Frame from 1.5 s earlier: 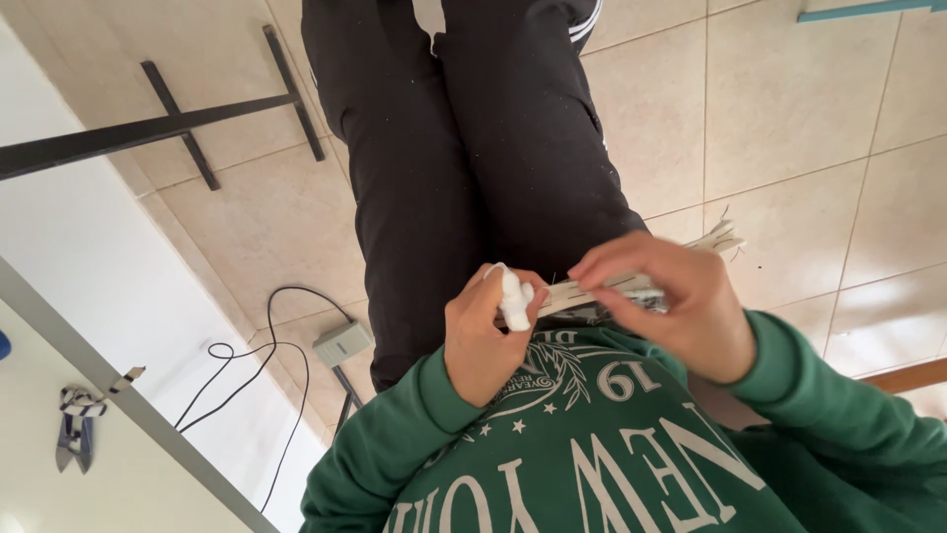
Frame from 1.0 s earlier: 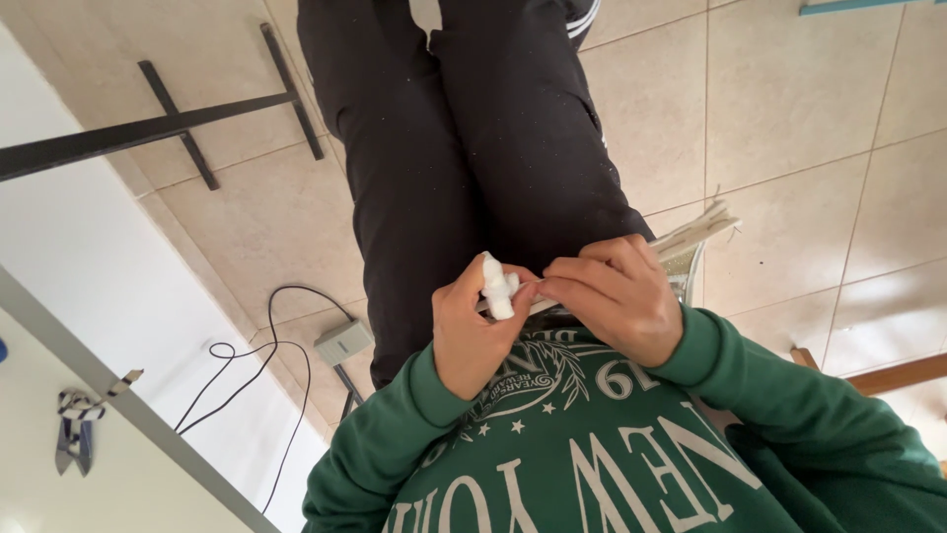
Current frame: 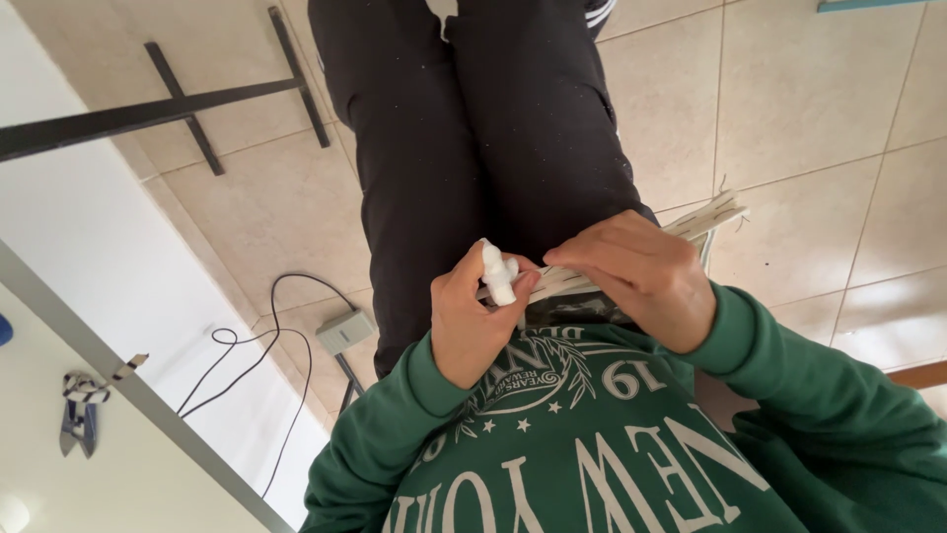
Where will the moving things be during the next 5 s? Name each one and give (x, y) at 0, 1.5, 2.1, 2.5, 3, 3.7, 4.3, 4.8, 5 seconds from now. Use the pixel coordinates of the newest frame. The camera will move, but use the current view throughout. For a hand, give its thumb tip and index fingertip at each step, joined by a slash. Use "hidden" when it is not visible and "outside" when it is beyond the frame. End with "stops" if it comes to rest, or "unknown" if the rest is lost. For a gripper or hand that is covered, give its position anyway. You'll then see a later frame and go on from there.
olive fabric pouch with white zipper trim: (669, 244) (660, 247) (651, 252) (645, 260) (643, 261) (639, 250) (609, 266) (618, 277) (626, 272)
left hand: (536, 270)/(527, 271) (517, 275)/(492, 267) (524, 278)/(496, 280) (521, 279)/(492, 292) (530, 282)/(499, 303) (523, 303)/(513, 311) (520, 346)/(529, 337) (518, 342)/(523, 335) (517, 343)/(538, 322)
right hand: (566, 258)/(553, 258) (558, 258)/(547, 268) (559, 265)/(558, 277) (552, 282)/(558, 291) (549, 281)/(553, 291) (548, 295)/(544, 288) (548, 326)/(548, 322) (539, 302)/(544, 297) (523, 292)/(534, 292)

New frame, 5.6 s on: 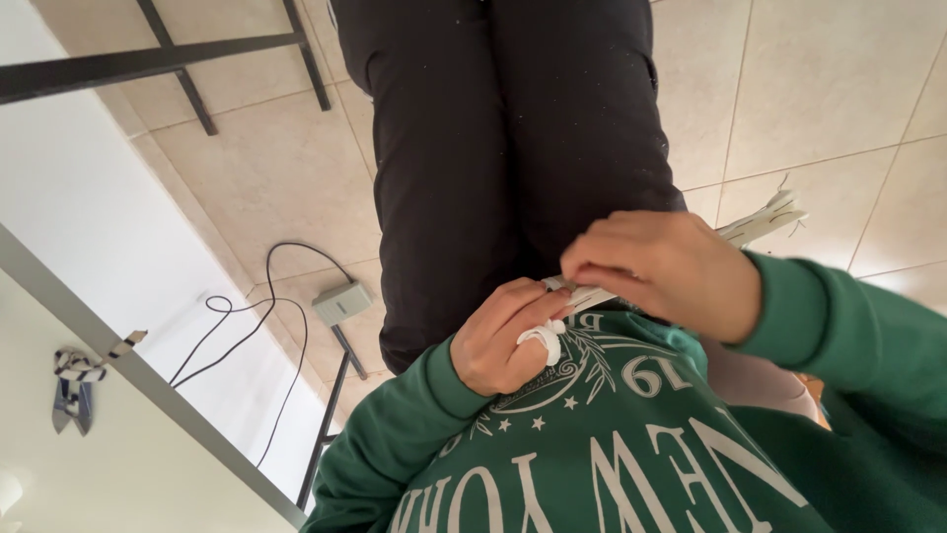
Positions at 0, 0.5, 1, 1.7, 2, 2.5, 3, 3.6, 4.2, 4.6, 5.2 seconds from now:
left hand: (548, 324)/(540, 334) (504, 325)/(545, 305) (534, 369)/(552, 352) (550, 309)/(530, 321) (555, 306)/(545, 308) (528, 302)/(502, 290) (554, 315)/(527, 279) (539, 309)/(482, 258) (541, 306)/(491, 266) (544, 304)/(491, 259) (547, 303)/(491, 289)
right hand: (570, 272)/(568, 274) (584, 278)/(582, 292) (580, 293)/(585, 313) (570, 276)/(571, 298) (572, 282)/(573, 297) (570, 279)/(573, 291) (572, 274)/(566, 284) (575, 257)/(554, 254) (574, 259)/(566, 250) (556, 286)/(541, 277) (551, 284)/(546, 275)

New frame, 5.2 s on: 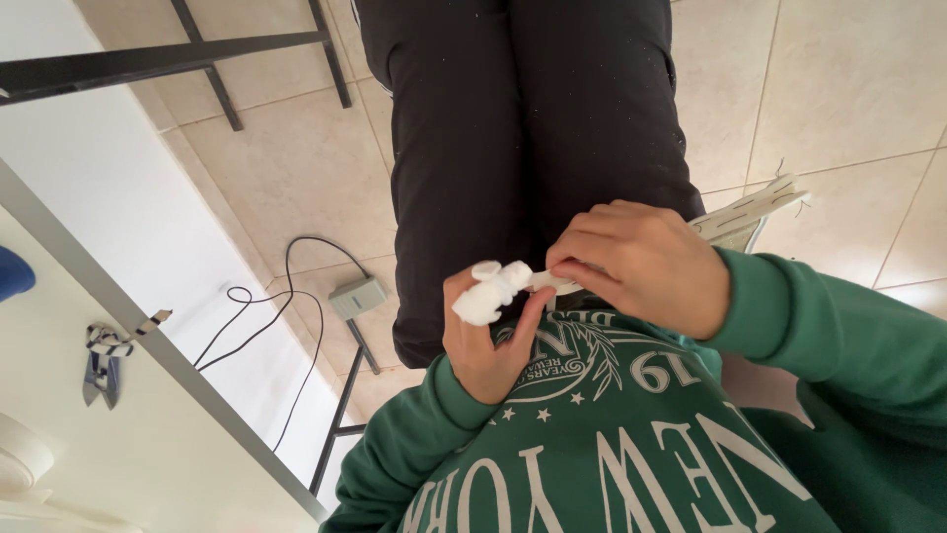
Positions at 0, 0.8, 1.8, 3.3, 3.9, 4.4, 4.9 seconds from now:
olive fabric pouch with white zipper trim: (681, 249) (676, 245) (609, 291) (621, 246) (625, 242) (638, 238) (653, 241)
left hand: (550, 291)/(496, 273) (544, 270)/(512, 243) (536, 432)/(557, 345) (531, 438)/(556, 357) (524, 428)/(557, 353) (555, 318)/(535, 313) (557, 318)/(539, 314)
right hand: (554, 273)/(550, 264) (564, 261)/(569, 258) (581, 286)/(582, 293) (575, 318)/(562, 307) (578, 322)/(564, 309) (564, 312)/(561, 302) (573, 323)/(559, 306)

